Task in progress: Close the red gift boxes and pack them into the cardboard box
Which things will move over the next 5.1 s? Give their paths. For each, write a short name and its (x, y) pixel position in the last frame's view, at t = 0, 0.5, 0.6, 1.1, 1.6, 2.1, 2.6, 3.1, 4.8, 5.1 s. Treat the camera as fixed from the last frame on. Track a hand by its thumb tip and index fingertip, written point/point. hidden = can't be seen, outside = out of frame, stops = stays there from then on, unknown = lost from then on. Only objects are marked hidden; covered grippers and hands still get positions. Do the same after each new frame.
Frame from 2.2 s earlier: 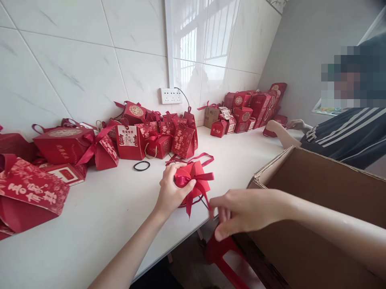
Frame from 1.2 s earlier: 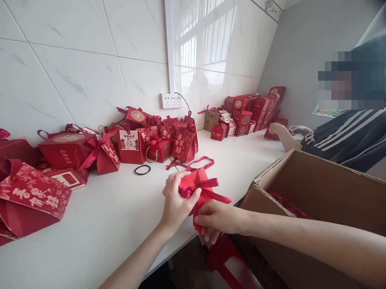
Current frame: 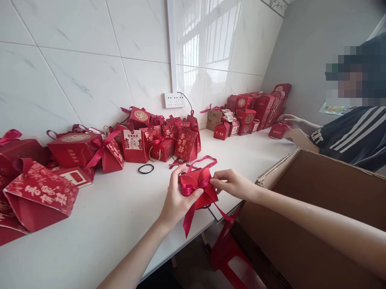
red gift box with ribbon bow and cord handles: (198, 189) (197, 187) (197, 187) (197, 186) (197, 190) (199, 182) (203, 176) hidden (202, 186) (204, 180)
left hand: (199, 186)/(187, 168) (183, 181)/(181, 189) (182, 181)/(181, 190) (180, 180)/(179, 190) (180, 180)/(176, 192) (208, 200)/(208, 203) (194, 180)/(194, 184) (168, 170)/(173, 176) unknown
right hand: (208, 180)/(218, 190) (210, 182)/(219, 190) (211, 182)/(222, 189) (212, 183)/(225, 184) (212, 199)/(208, 163) (209, 200)/(211, 155) (213, 195)/(218, 151) unknown

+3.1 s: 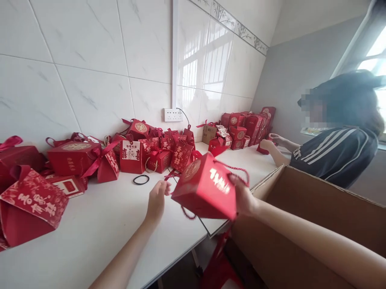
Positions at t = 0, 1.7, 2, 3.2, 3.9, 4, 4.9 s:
red gift box with ribbon bow and cord handles: hidden (198, 198) (199, 192) (197, 207) (199, 210) (200, 210) (199, 203)

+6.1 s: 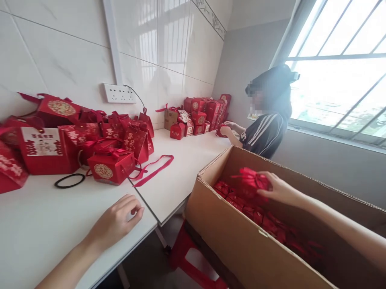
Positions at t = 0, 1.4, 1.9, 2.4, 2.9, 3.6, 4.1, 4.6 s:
red gift box with gold emblem and ribbon: (112, 165) (112, 165) (112, 165) (106, 171) (136, 192) (136, 202) stops
left hand: (143, 207)/(136, 216) (145, 207)/(139, 216) (143, 211)/(142, 219) (128, 204)/(129, 205) (130, 195)/(129, 182) (121, 202)/(132, 178) (123, 195)/(128, 186) (113, 195)/(110, 205)

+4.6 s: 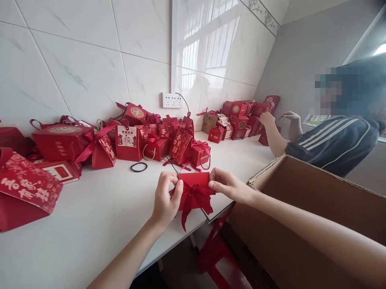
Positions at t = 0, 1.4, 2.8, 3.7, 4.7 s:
red gift box with gold emblem and ribbon: (194, 192) (192, 185) (192, 183) (189, 189) (126, 247)
left hand: (179, 181)/(177, 189) (181, 178)/(177, 186) (182, 172)/(180, 178) (173, 174)/(178, 176) unknown
right hand: (206, 185)/(214, 185) (205, 178)/(209, 185) (199, 199)/(210, 212) (206, 181)/(211, 186) (155, 155)/(163, 179)

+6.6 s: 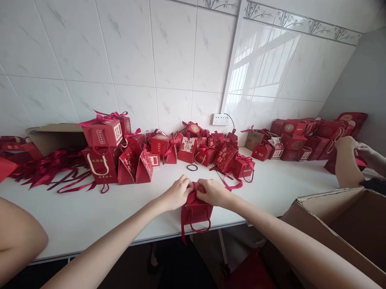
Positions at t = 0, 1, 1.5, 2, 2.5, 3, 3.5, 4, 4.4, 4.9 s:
left hand: (191, 186)/(192, 191) (176, 168)/(176, 172) (174, 151)/(176, 157) (188, 154)/(184, 153) (191, 133)/(190, 137) (204, 138)/(203, 143) (206, 138)/(200, 152) (200, 138)/(198, 145) (209, 149)/(204, 158) (204, 156)/(205, 163)
right hand: (200, 193)/(198, 192) (199, 196)/(203, 196) (197, 178)/(205, 182) (217, 151)/(218, 157) (215, 144)/(217, 153) (211, 141)/(210, 145) (201, 141)/(204, 135) (203, 165)/(205, 162) (202, 163)/(207, 160) (201, 161)/(206, 156)

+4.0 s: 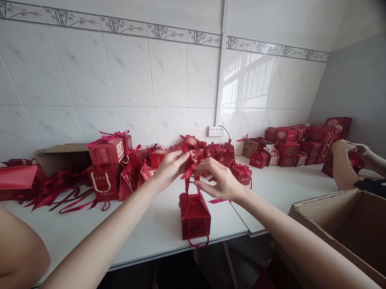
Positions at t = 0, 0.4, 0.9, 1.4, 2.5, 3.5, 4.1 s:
left hand: (193, 153)/(193, 159) (202, 162)/(198, 170) (198, 168)/(199, 174) (193, 170)/(199, 173) (140, 179)/(139, 181) (186, 202)/(184, 215) (179, 209)/(168, 216)
right hand: (197, 176)/(199, 173) (196, 175)/(202, 171) (196, 172)/(200, 168) (195, 164)/(196, 164) (233, 184)/(236, 182) (204, 195)/(209, 209) (211, 204)/(220, 211)

